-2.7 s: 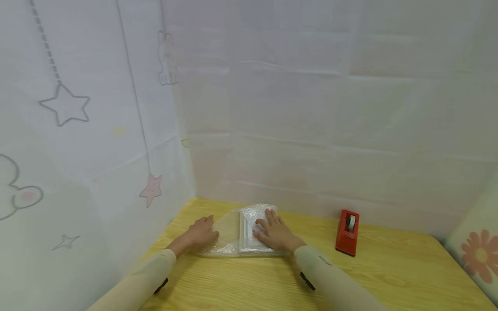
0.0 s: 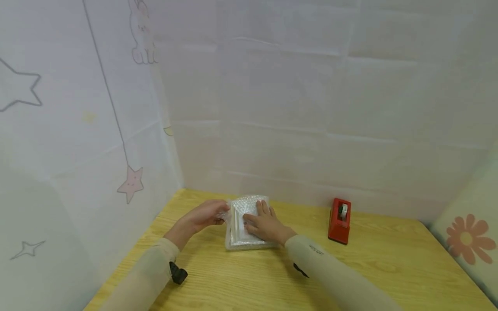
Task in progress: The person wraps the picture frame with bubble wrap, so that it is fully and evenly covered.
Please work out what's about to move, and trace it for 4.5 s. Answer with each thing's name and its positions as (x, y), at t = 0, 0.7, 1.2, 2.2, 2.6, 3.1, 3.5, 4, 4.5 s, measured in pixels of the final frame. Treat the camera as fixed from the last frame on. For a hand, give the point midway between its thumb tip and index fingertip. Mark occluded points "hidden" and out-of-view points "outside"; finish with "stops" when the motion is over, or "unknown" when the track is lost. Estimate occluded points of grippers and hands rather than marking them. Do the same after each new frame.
left hand: (223, 210) (228, 212) (234, 214) (226, 216) (229, 215) (230, 215) (236, 218) (245, 220) (250, 221)
right hand: (238, 221) (238, 220) (239, 219) (241, 217) (242, 218) (245, 204) unknown

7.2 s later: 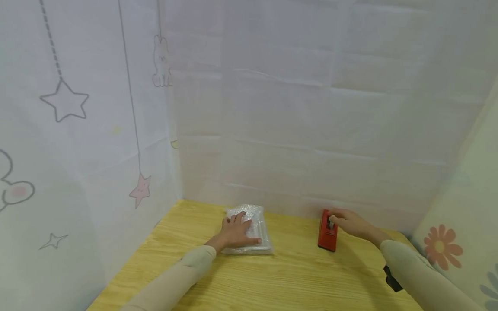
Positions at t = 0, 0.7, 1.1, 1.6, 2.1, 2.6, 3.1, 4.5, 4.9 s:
right hand: (321, 215) (329, 222) (328, 231) (328, 233) (328, 232) (325, 228) (324, 228) (322, 237) (321, 242)

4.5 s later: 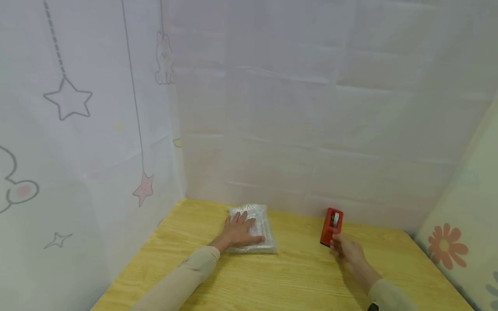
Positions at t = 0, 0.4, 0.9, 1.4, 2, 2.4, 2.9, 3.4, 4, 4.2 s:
piece of clear tape: (334, 232) (334, 236) (333, 236) (329, 235) (327, 240) (330, 243) (330, 243) (329, 244) (333, 250) (332, 251)
right hand: (326, 235) (325, 241) (327, 235) (328, 234) (322, 239) (323, 243) (325, 244) (324, 244) (326, 252) (325, 252)

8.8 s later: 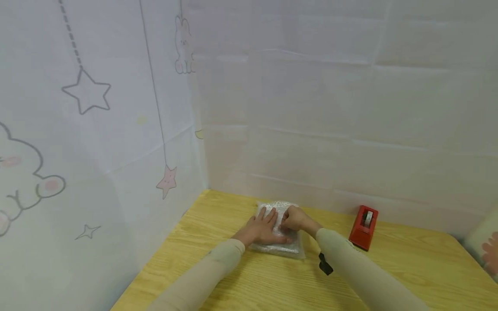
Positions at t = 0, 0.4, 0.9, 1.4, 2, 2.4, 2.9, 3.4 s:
right hand: (276, 228) (281, 228) (278, 228) (285, 235) (290, 237) (291, 241) (286, 244) (284, 242)

